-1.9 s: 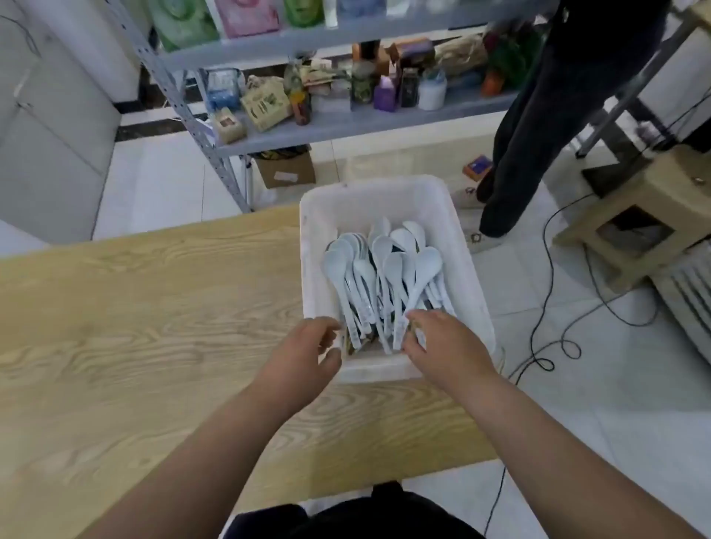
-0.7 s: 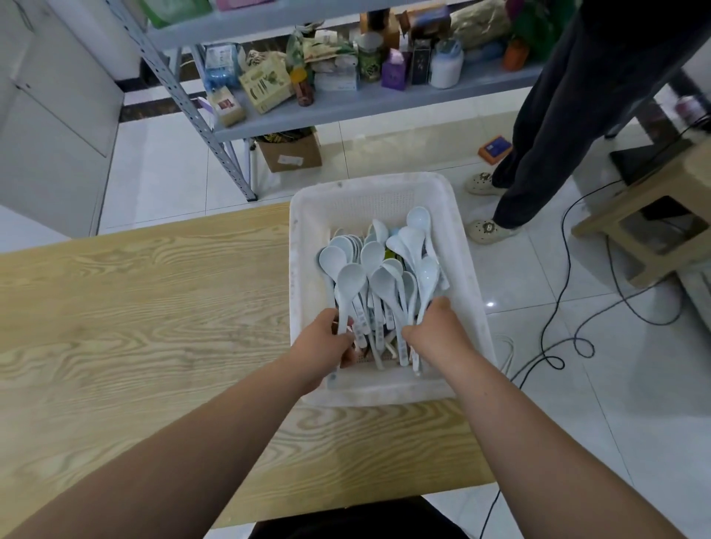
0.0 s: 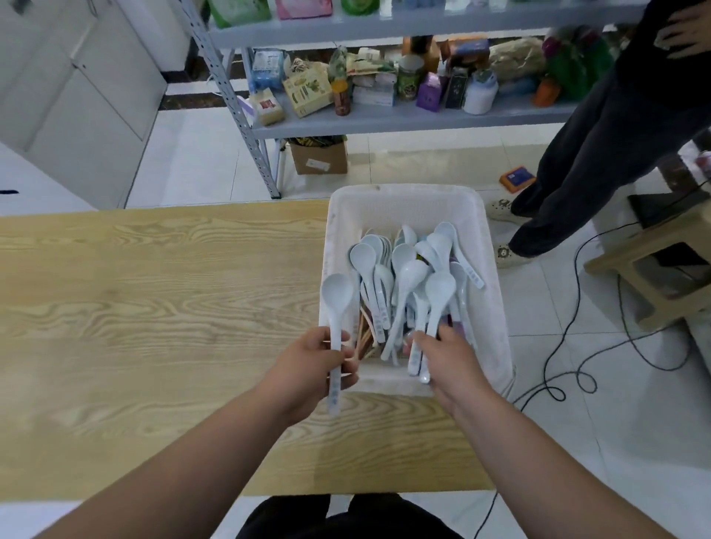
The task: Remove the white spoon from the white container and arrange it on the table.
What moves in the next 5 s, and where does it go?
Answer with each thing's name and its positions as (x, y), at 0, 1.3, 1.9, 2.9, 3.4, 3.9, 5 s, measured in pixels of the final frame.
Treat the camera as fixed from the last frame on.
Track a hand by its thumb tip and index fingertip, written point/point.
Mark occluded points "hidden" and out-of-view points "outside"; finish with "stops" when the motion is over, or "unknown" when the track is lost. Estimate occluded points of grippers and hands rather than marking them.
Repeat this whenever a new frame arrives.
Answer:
white spoon: (336, 331) outside outside outside stops
white spoon: (431, 317) outside outside outside stops
white spoon: (434, 317) outside outside outside stops
left hand: (341, 359)/(348, 342) outside outside outside outside/(45, 517) outside/(219, 520) (379, 395)/(377, 371)
right hand: (416, 335)/(406, 338) outside outside outside outside outside (425, 345)/(420, 333)

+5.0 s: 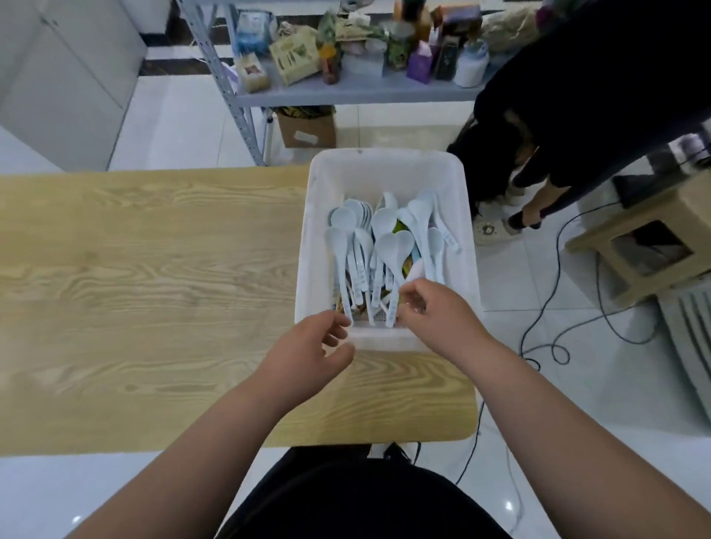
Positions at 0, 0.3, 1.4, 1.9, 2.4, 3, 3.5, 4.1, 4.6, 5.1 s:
pair of white spoons: hidden (341, 257) (356, 273) (320, 360) (218, 499) outside outside outside outside outside
pair of white spoons: hidden (419, 235) (409, 270) (353, 349) (238, 498) outside outside outside outside outside
left hand: (352, 345)/(352, 325) (346, 283)/(344, 279) (361, 277)/(356, 276) (336, 361)/(332, 360) (235, 498)/(226, 485) outside outside outside outside outside
right hand: (399, 302)/(395, 291) (400, 277)/(415, 251) (403, 270)/(403, 268) (347, 367)/(339, 366) (246, 526)/(250, 536) outside outside outside outside outside

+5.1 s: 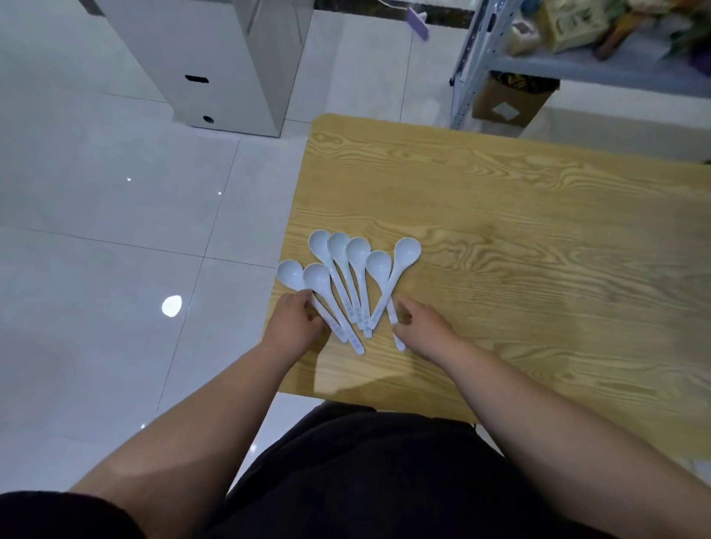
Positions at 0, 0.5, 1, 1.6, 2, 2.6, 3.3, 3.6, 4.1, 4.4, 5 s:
left hand: (317, 319)/(318, 312) (470, 419)/(497, 399) outside outside outside outside outside outside outside outside outside
right hand: (397, 323)/(393, 302) (554, 443)/(544, 414) outside outside outside outside outside outside outside outside outside

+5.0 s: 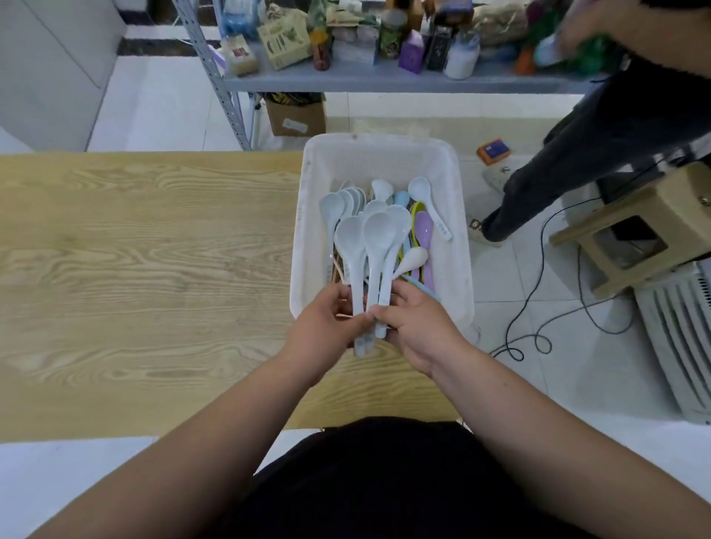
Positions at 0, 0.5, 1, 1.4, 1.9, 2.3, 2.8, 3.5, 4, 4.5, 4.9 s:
white spoon: (354, 272) (277, 438) outside outside outside outside outside outside stops
pair of white spoons: (384, 261) (294, 391) (94, 524) outside outside outside outside stops
left hand: (373, 313)/(363, 302) (336, 465)/(309, 451) outside outside outside outside outside outside (15, 522)/(42, 500) (232, 457)/(255, 448) (372, 382)/(387, 363)
right hand: (369, 311)/(365, 285) (315, 451)/(294, 441) outside outside outside outside outside outside outside (274, 492)/(264, 483) (421, 393)/(413, 387)

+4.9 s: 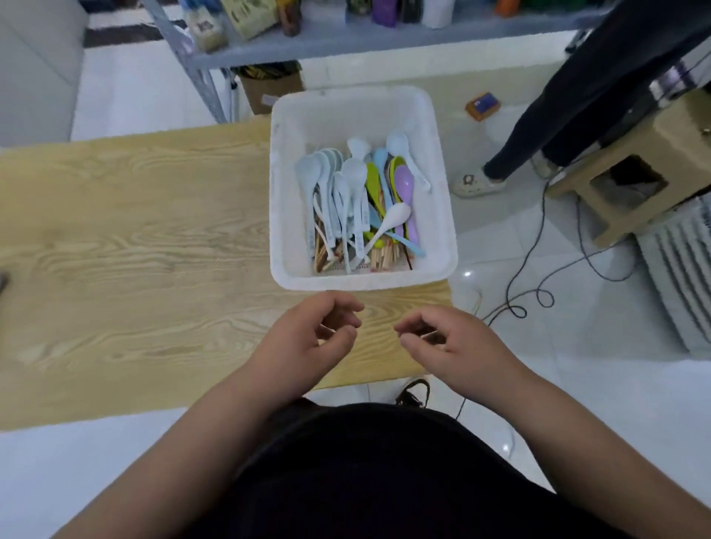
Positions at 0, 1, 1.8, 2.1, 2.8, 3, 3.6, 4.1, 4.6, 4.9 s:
white spoon: hidden (310, 187) (326, 211) (339, 238) (183, 408) (47, 490) outside outside outside outside
pair of white spoons: hidden (357, 196) (381, 195) (362, 242) (198, 405) (68, 488) outside outside (21, 320) (1, 315)
left hand: (351, 330)/(364, 311) (322, 219)/(313, 194) (336, 257)/(336, 245) (373, 272)/(378, 270) (218, 423)/(223, 399) (98, 491)/(107, 470) outside outside outside outside
right hand: (401, 337)/(392, 332) (353, 218)/(370, 213) (393, 217)/(388, 220) (378, 275)/(363, 267) (248, 422)/(225, 437) (113, 537)/outside outside outside (6, 320)/(12, 315) outside

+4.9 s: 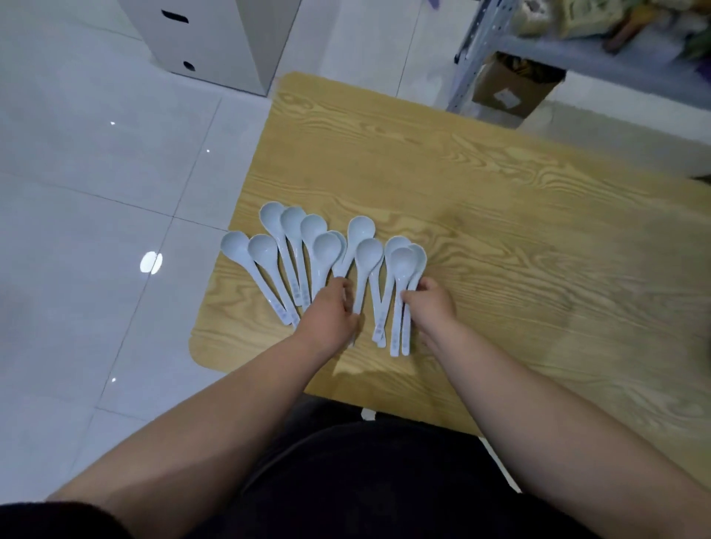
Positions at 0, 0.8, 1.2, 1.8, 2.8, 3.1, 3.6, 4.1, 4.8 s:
pair of white spoons: (404, 291) (412, 305) stops
left hand: (352, 313)/(349, 290) (415, 386)/(432, 381) outside outside outside outside outside outside outside
right hand: (406, 292)/(404, 282) (478, 398)/(471, 382) outside outside outside outside outside outside outside

